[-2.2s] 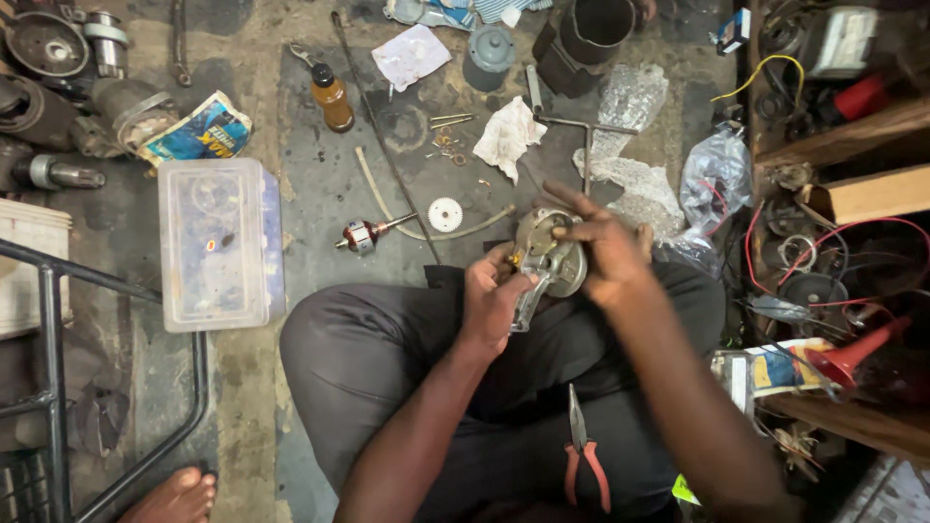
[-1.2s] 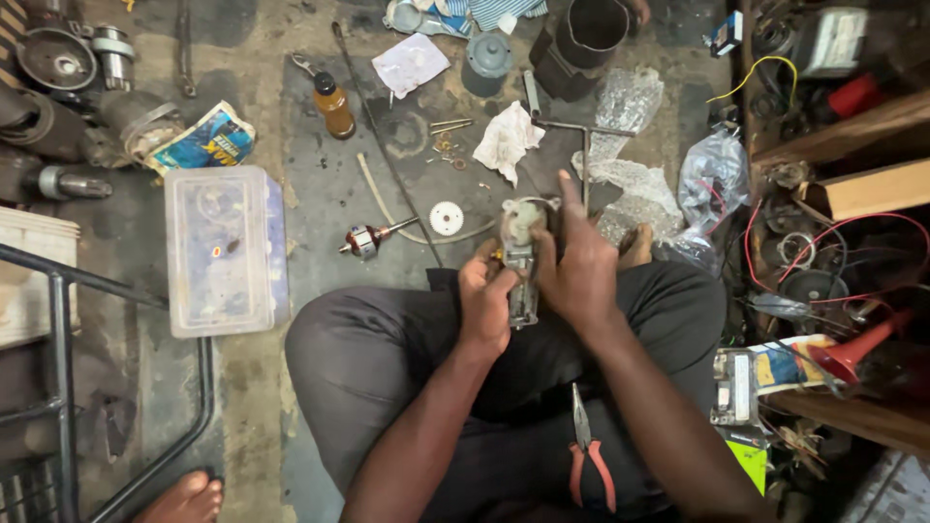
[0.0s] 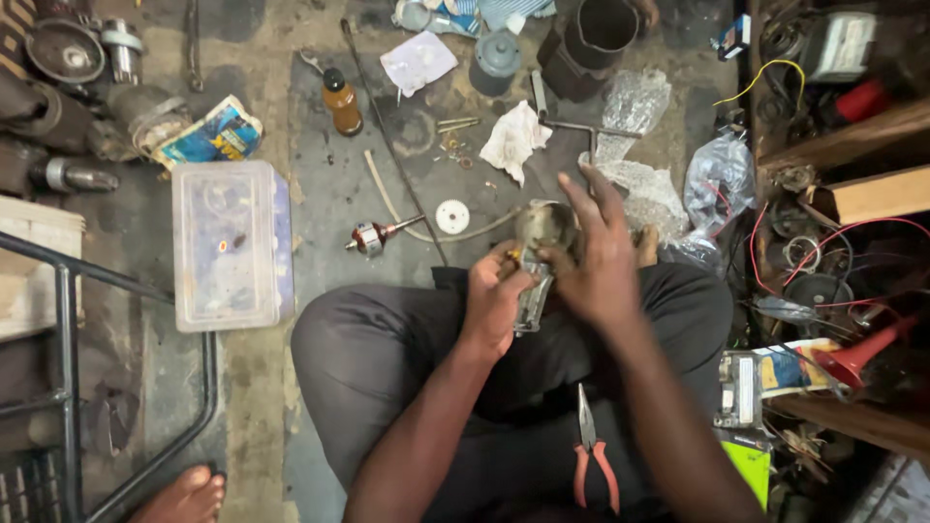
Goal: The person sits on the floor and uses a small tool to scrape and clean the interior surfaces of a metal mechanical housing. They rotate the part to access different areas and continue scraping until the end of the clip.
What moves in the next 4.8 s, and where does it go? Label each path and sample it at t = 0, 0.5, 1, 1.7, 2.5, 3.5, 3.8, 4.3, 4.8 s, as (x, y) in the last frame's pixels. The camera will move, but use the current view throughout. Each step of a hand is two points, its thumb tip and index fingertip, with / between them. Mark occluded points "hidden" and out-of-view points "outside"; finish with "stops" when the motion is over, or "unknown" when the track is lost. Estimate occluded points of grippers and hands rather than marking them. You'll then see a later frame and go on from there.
cast metal gear housing: (539, 256) (543, 263) (546, 257) (555, 291) (553, 268) (537, 259) (551, 276) (547, 276) (575, 280)
left hand: (531, 272)/(537, 245) (540, 284)/(543, 251) (533, 281)/(536, 244) (546, 294)/(553, 274) (538, 285)/(548, 257) (525, 278)/(527, 247) (539, 290)/(542, 260) (544, 289)/(549, 256) (578, 307)/(557, 264)
right hand: (553, 251)/(571, 191) (566, 229)/(538, 194) (561, 245)/(554, 192) (563, 258)/(537, 241) (581, 236)/(533, 188) (556, 297)/(570, 225) (562, 260)/(553, 213) (556, 238)/(529, 213) (588, 293)/(579, 216)

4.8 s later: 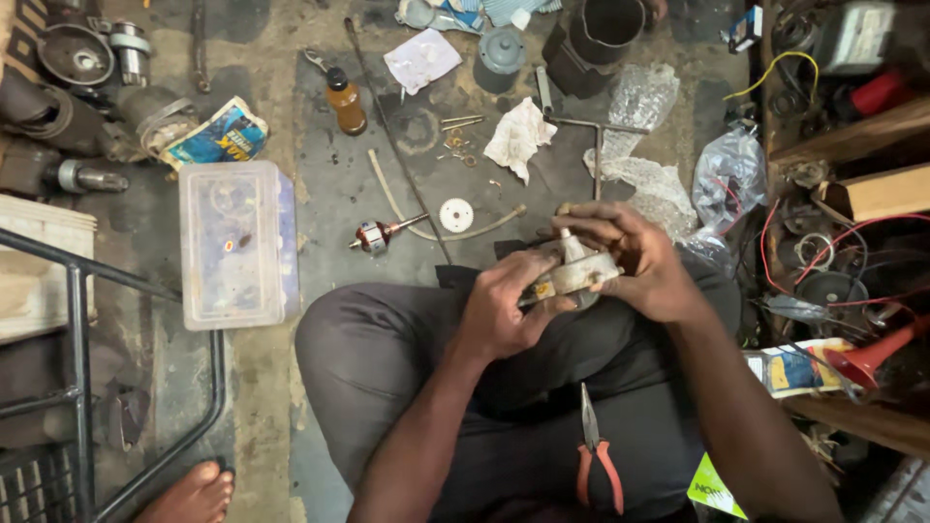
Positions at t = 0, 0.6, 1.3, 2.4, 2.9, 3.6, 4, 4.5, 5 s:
cast metal gear housing: (573, 276) (560, 247) (558, 243) (435, 203) (471, 220) (436, 240) stops
greasy gear with steel shaft: hidden hidden hidden (674, 267) (598, 232) (487, 233) (477, 247) (495, 257) (496, 251)
dark brown sandpaper piece: hidden hidden hidden (561, 238) (561, 238) (561, 238) (555, 234) (549, 268) (548, 235)
left hand: (575, 304)/(555, 260) (557, 272)/(540, 234) (555, 263)/(532, 226) (424, 178)/(424, 175) (502, 217)/(484, 202) (508, 239)/(495, 207) (489, 230)/(494, 228) (533, 242)/(529, 239) (520, 240)/(518, 241)
right hand: (586, 289)/(577, 211) (569, 263)/(598, 242) (568, 257)/(574, 248) (710, 250)/(682, 235) (588, 245)/(596, 202) (594, 220)/(602, 207) (554, 233)/(556, 228) (537, 251)/(538, 228) (530, 253)/(542, 234)

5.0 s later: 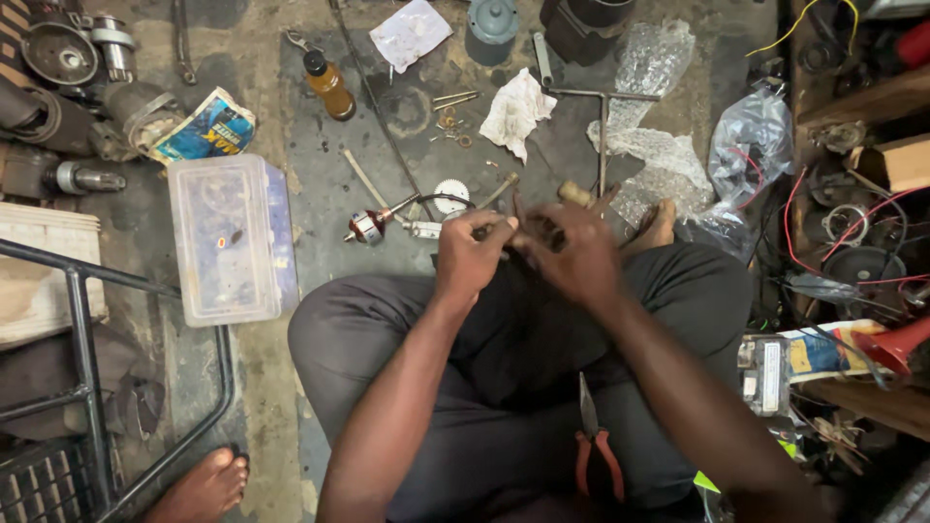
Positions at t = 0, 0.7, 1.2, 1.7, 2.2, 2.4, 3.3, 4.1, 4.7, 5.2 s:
greasy gear with steel shaft: (491, 237) (490, 244) (486, 221) (508, 228) (500, 220) (494, 210) (470, 192) (469, 196) (505, 213) (506, 217)
dark brown sandpaper piece: (526, 225) (537, 233) (517, 235) (546, 234) (545, 218) (529, 232) (484, 285) (527, 249) (541, 238) (539, 234)
left hand: (515, 225)/(514, 226) (510, 224)/(516, 227) (488, 212)/(483, 190) (527, 254)/(523, 199) (521, 253)/(509, 195) (502, 235)/(488, 208) (472, 205)/(455, 195) (468, 203)/(452, 193) (518, 238)/(494, 207) (513, 240)/(491, 206)
right hand: (526, 238)/(538, 218) (547, 224)/(538, 197) (507, 258)/(505, 219) (531, 242)/(536, 219) (540, 232)/(529, 200) (527, 237)/(522, 214) (470, 299)/(469, 295) (532, 245)/(542, 233) (537, 249)/(529, 199) (534, 240)/(531, 205)

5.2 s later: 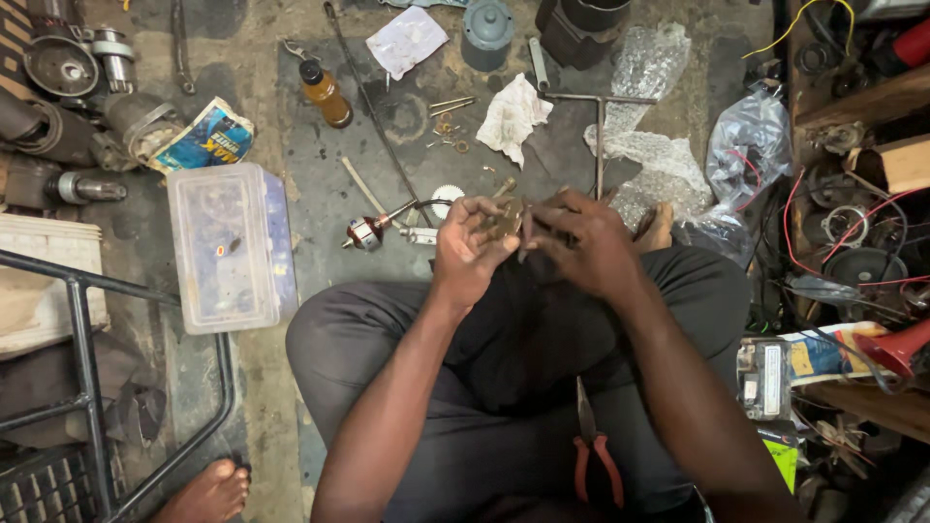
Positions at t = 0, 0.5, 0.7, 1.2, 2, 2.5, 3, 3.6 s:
greasy gear with steel shaft: (507, 221) (507, 217) (507, 218) (508, 218) (508, 217) (506, 216) (505, 217) (521, 239)
dark brown sandpaper piece: (535, 238) (549, 249) (541, 246) (554, 224) (552, 240) (544, 244) (545, 242) (559, 259)
left hand: (514, 243)/(492, 210) (512, 241)/(489, 211) (512, 241)/(490, 209) (513, 240)/(491, 209) (511, 240)/(492, 208) (509, 238)/(488, 210) (510, 240)/(486, 214) (525, 265)/(528, 213)
right hand: (535, 244)/(532, 209) (553, 235)/(536, 212) (544, 229)/(529, 208) (549, 216)/(550, 197) (550, 217)/(551, 209) (550, 248)/(532, 229) (529, 241)/(536, 216) (558, 246)/(555, 231)

